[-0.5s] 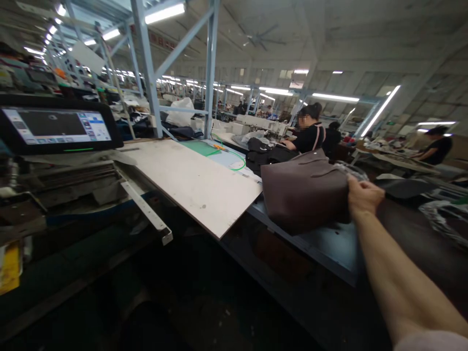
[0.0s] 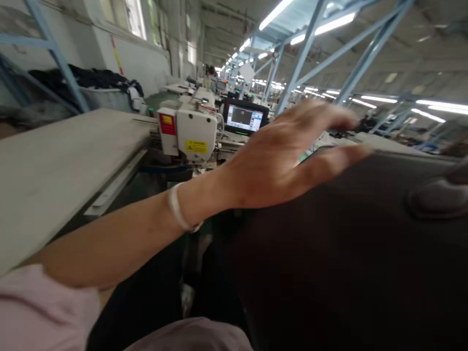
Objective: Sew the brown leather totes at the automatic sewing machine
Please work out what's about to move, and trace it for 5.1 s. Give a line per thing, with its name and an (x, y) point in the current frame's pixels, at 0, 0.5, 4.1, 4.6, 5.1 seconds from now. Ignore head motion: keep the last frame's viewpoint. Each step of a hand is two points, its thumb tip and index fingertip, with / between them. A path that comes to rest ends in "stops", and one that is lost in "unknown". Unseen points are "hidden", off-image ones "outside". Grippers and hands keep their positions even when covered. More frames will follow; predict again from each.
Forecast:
brown leather tote: (359, 303) (208, 338) (176, 214) (178, 216) (171, 216)
left hand: (342, 145)/(354, 128) (216, 255)/(191, 268) (178, 170)/(176, 176) (179, 170)/(173, 178) unknown

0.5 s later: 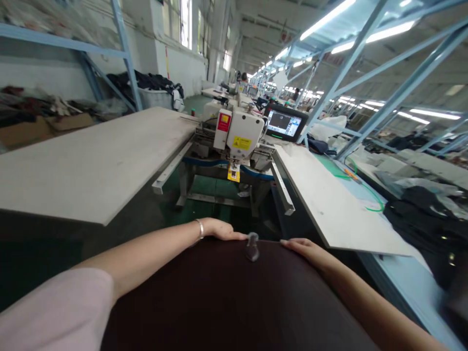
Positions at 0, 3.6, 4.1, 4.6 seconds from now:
brown leather tote: (245, 300) (215, 199) (215, 201) (210, 200)
left hand: (253, 237)/(229, 244) (217, 163)/(214, 168) (218, 163)/(211, 169) unknown
right hand: (284, 239)/(289, 252) (242, 175)/(235, 177) (241, 174)/(236, 176) (239, 173)/(237, 173)

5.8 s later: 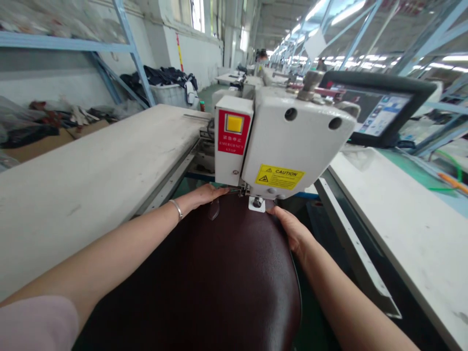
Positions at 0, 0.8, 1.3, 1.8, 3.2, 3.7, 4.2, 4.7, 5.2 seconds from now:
brown leather tote: (216, 278) (210, 313) outside outside (271, 279) (269, 270) (269, 268) (268, 268) (263, 270)
left hand: (233, 190)/(223, 200) (228, 201)/(210, 218) (261, 266)/(246, 268) unknown
right hand: (265, 210)/(263, 207) (282, 289)/(272, 273) (302, 298)/(301, 283) (234, 261)/(242, 273) (284, 207)/(297, 216) stops

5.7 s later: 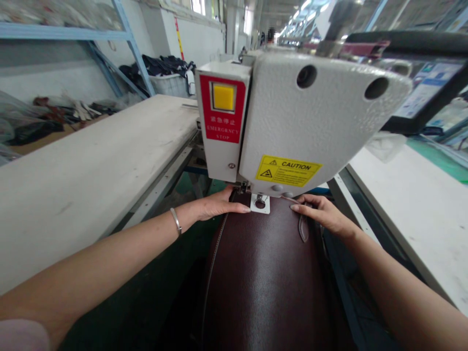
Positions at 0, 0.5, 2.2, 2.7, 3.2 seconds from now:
brown leather tote: (263, 278) (270, 279) hidden hidden outside

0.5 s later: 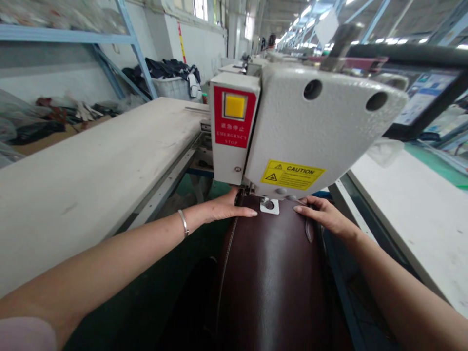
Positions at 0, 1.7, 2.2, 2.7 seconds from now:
brown leather tote: (272, 281) hidden hidden outside

